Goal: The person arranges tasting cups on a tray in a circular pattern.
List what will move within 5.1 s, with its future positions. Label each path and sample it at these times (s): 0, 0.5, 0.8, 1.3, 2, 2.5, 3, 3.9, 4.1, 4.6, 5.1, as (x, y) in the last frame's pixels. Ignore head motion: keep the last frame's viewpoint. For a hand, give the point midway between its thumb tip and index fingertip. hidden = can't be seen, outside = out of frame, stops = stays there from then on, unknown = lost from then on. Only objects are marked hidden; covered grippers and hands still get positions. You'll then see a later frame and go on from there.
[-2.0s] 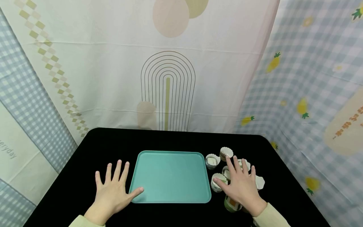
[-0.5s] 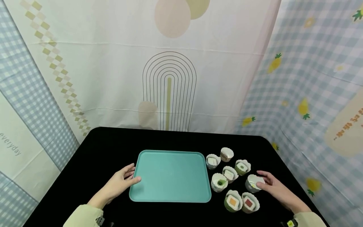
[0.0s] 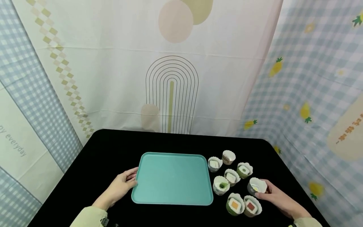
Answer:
blue-white paper cup with yellow-topped sample: (257, 187) (256, 186) (257, 185) (256, 186) (263, 178) (213, 164) (184, 165) (182, 169) (179, 165) (175, 156) (175, 157)
right hand: (258, 186) (255, 186) (255, 185) (255, 186) (260, 178) (211, 163) (184, 167) (184, 169) (183, 164) (181, 157) (200, 158)

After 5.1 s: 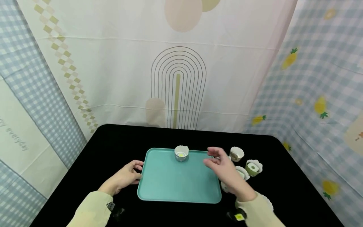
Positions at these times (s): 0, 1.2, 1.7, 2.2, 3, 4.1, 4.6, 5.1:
tan paper cup with red square sample: (268, 204) (268, 204) (266, 199) (264, 195) (227, 161) (201, 173) (200, 165) (196, 159)
right hand: (208, 155) (261, 202) unknown

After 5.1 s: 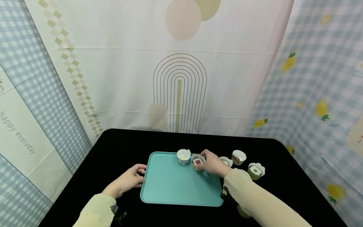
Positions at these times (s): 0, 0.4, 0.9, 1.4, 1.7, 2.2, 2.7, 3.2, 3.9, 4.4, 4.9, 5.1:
green paper cup with orange square sample: (244, 211) (244, 211) (244, 211) (244, 211) (244, 211) (244, 211) (244, 211) (247, 205) (248, 202) (245, 190) (229, 176) (220, 173)
right hand: (199, 161) (198, 160) (200, 156) (216, 158) (227, 165) (243, 181) (248, 198) (248, 207) (246, 204) (243, 191) (226, 177) (217, 175)

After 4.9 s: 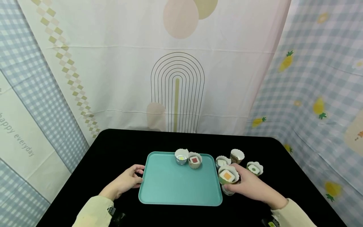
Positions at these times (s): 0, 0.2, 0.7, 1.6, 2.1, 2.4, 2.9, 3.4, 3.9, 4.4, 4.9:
green paper cup with orange square sample: (228, 176) (218, 173) (202, 177) (199, 180) (203, 174) (203, 173) stops
right hand: (225, 177) (215, 175) (200, 179) (199, 178) (204, 172) (204, 170) (205, 168) (218, 165) (225, 174) (226, 179) (225, 183)

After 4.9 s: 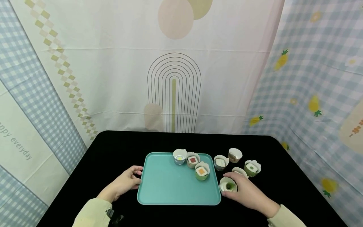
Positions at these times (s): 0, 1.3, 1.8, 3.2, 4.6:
white paper cup with green sample: (228, 186) (211, 186) (207, 187) (200, 186) (200, 186)
right hand: (223, 182) (209, 181) (206, 186) (221, 177) (239, 179)

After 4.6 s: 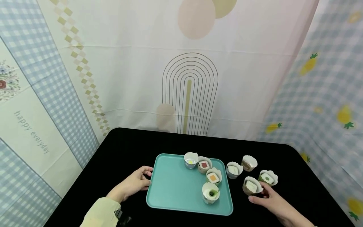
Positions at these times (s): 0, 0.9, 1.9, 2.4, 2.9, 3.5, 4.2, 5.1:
tan paper cup with white square sample: (252, 187) (251, 188) (252, 189) (252, 193) (249, 184) (235, 173) (207, 174) (189, 187)
right hand: (253, 189) (249, 189) (249, 188) (250, 190) (245, 182) (231, 171) (204, 173) (188, 187)

